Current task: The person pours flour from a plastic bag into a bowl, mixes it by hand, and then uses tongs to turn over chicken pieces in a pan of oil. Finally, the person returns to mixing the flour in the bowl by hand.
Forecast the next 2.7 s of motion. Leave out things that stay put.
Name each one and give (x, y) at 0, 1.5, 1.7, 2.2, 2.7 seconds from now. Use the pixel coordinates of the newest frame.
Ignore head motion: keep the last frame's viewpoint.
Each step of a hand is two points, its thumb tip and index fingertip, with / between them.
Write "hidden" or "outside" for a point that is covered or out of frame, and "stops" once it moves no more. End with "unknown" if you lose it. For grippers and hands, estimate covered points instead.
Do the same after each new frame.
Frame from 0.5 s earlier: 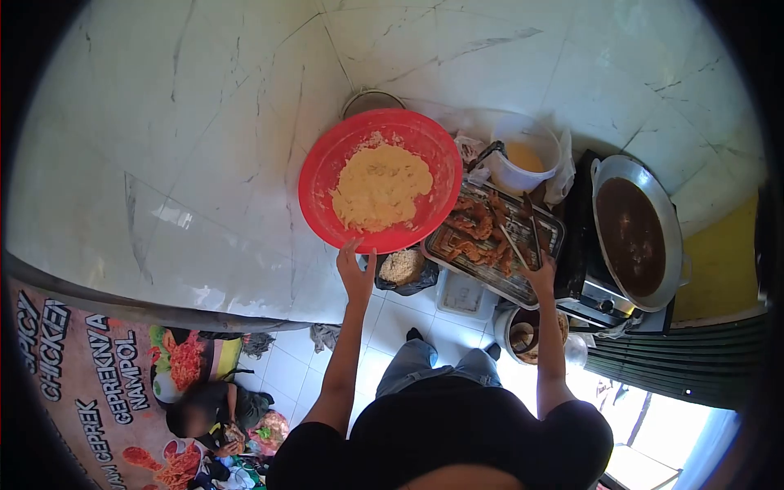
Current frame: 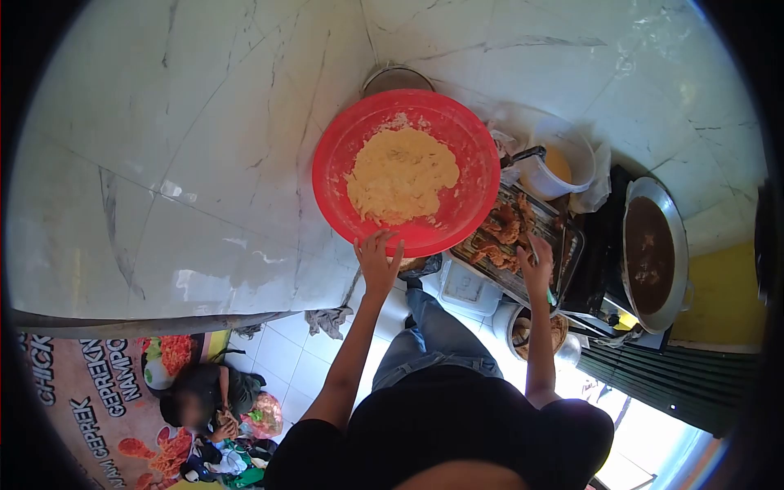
left hand: (405, 247)/(394, 234) (347, 163)/(347, 165) stops
right hand: (520, 251)/(531, 235) (358, 154)/(372, 143) (355, 163)/(366, 156) (364, 156)/(362, 157) (403, 142)/(404, 139)

